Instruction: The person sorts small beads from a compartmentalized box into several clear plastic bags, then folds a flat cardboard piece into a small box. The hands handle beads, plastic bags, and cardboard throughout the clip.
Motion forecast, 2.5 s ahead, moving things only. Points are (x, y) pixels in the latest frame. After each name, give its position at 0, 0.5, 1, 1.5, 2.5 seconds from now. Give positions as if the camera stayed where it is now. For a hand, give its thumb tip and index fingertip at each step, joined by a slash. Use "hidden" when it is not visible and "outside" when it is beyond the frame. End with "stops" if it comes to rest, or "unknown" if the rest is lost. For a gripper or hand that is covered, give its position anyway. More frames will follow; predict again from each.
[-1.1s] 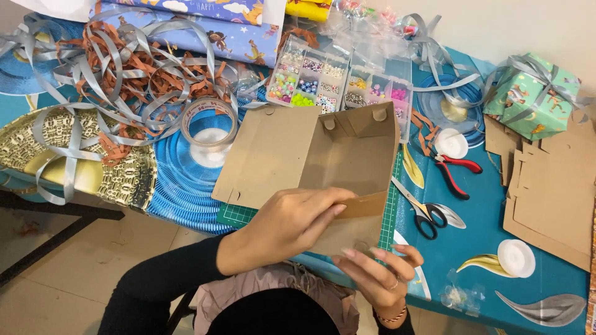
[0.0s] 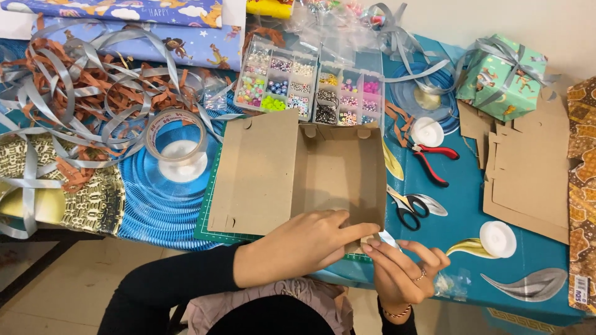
left hand: (350, 244)/(376, 227) (333, 240)/(358, 238) (359, 234)/(361, 232) (352, 222)/(359, 229) (354, 229)/(357, 232)
right hand: (367, 242)/(367, 245) (368, 240)/(364, 246) (364, 240)/(364, 242) (363, 234)/(363, 236) (361, 242)/(354, 244)

